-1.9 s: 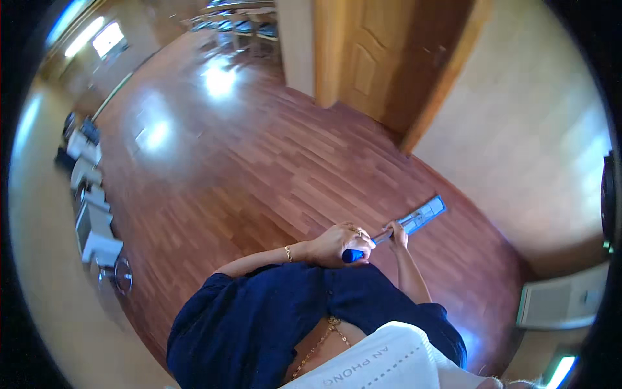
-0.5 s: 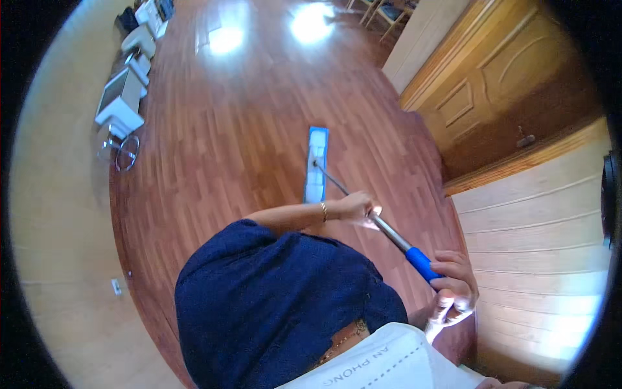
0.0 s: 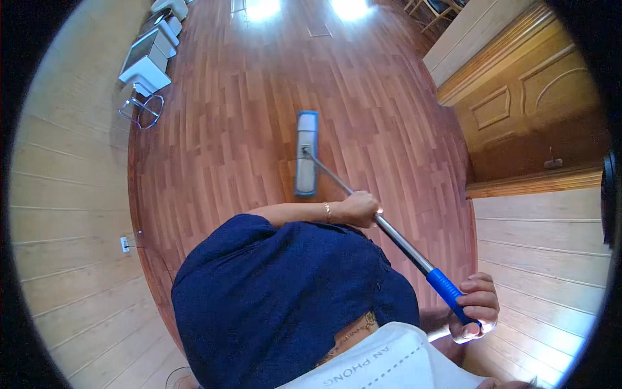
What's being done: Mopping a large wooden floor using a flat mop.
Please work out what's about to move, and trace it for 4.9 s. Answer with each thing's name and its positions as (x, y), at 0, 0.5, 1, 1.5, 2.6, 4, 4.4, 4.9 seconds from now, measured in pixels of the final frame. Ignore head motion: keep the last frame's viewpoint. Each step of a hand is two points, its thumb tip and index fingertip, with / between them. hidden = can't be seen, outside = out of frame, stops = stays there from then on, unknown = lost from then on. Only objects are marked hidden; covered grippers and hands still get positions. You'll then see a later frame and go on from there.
flat mop with blue pad and metal handle: (340, 183) (258, 174) (334, 183) (425, 180) (429, 138) (343, 98) (379, 129) (403, 206)
left hand: (372, 223)/(369, 218) (296, 187)/(287, 188) (335, 189)/(326, 187) (408, 223)/(407, 211) (418, 179)/(417, 174) (340, 108)/(331, 109) (373, 143)/(364, 138) (389, 221)/(390, 213)
right hand: (469, 335)/(466, 309) (355, 249)/(360, 247) (402, 269)/(406, 269) (419, 295)/(438, 286) (456, 215)/(454, 221) (391, 129)/(394, 120) (422, 178)/(431, 168) (381, 256)/(403, 262)

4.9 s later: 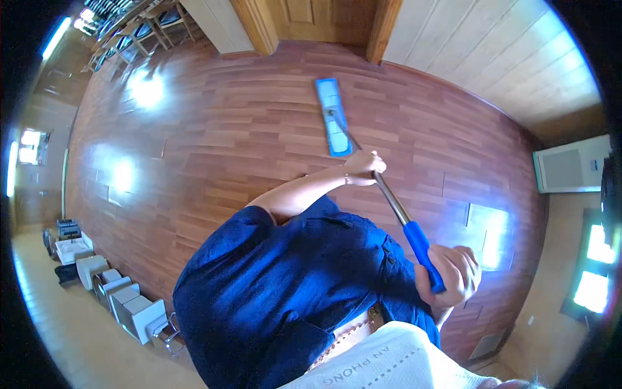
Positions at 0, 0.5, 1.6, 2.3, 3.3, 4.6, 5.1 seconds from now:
flat mop with blue pad and metal handle: (377, 176) (415, 202) (273, 197) (241, 230) (303, 243) (286, 306) (256, 346)
left hand: (380, 178)/(373, 174) (434, 242)/(434, 237) (287, 181)/(282, 187) (255, 211)/(250, 218) (351, 238)/(338, 241) (340, 284)/(335, 281) (302, 309)/(296, 314)
right hand: (417, 260)/(434, 252) (488, 366)/(506, 344) (334, 243)/(337, 234) (299, 271)/(289, 259) (411, 337)/(412, 330) outside outside/(343, 385)

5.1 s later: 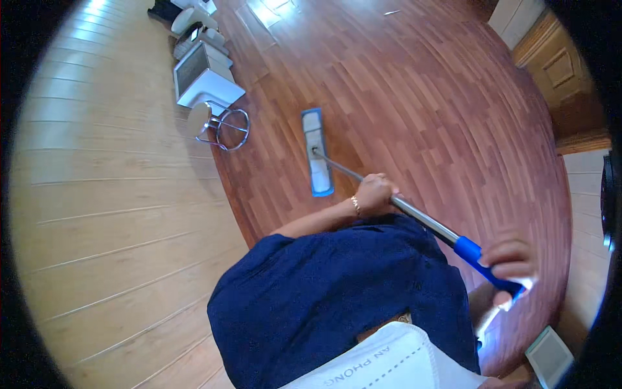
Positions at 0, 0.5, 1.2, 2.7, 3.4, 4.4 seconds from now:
flat mop with blue pad and metal handle: (358, 177) (336, 189) (434, 177) (363, 160) (320, 220) (391, 185)
left hand: (400, 200)/(387, 200) (342, 186)/(334, 189) (438, 223)/(437, 215) (371, 153)/(360, 156) (326, 207)/(319, 212) (385, 204)/(383, 196)
right hand: (489, 313)/(491, 273) (411, 225)/(413, 223) (430, 367)/(443, 355) (434, 224)/(439, 220) (378, 235)/(377, 233) (375, 259)/(357, 250)

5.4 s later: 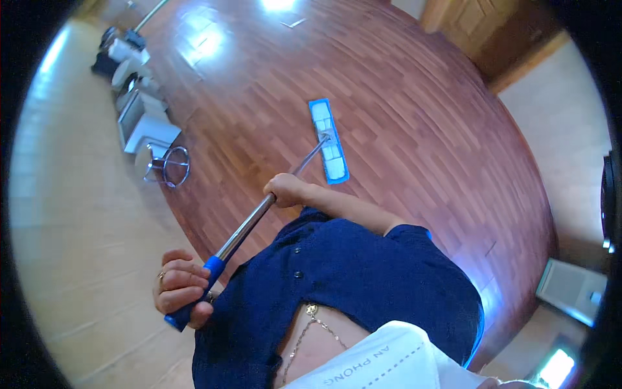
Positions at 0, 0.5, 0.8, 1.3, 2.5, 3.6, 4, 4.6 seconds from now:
flat mop with blue pad and metal handle: (271, 197) (322, 184) (372, 205) (363, 264) (338, 175) (286, 185) (341, 204) (355, 249)
left hand: (213, 314)/(197, 293) (176, 247)/(179, 222) (254, 194)/(266, 177) (294, 228)/(311, 221) (286, 255)/(271, 240) (188, 289)/(181, 247) (234, 269)/(245, 231) (274, 269)/(298, 261)
right hand: (275, 201)/(276, 200) (308, 180)/(317, 185) (360, 194)/(364, 207) (358, 249)/(361, 253) (332, 170)/(340, 168) (286, 180)/(290, 177) (345, 196)/(348, 196) (366, 239)/(367, 242)

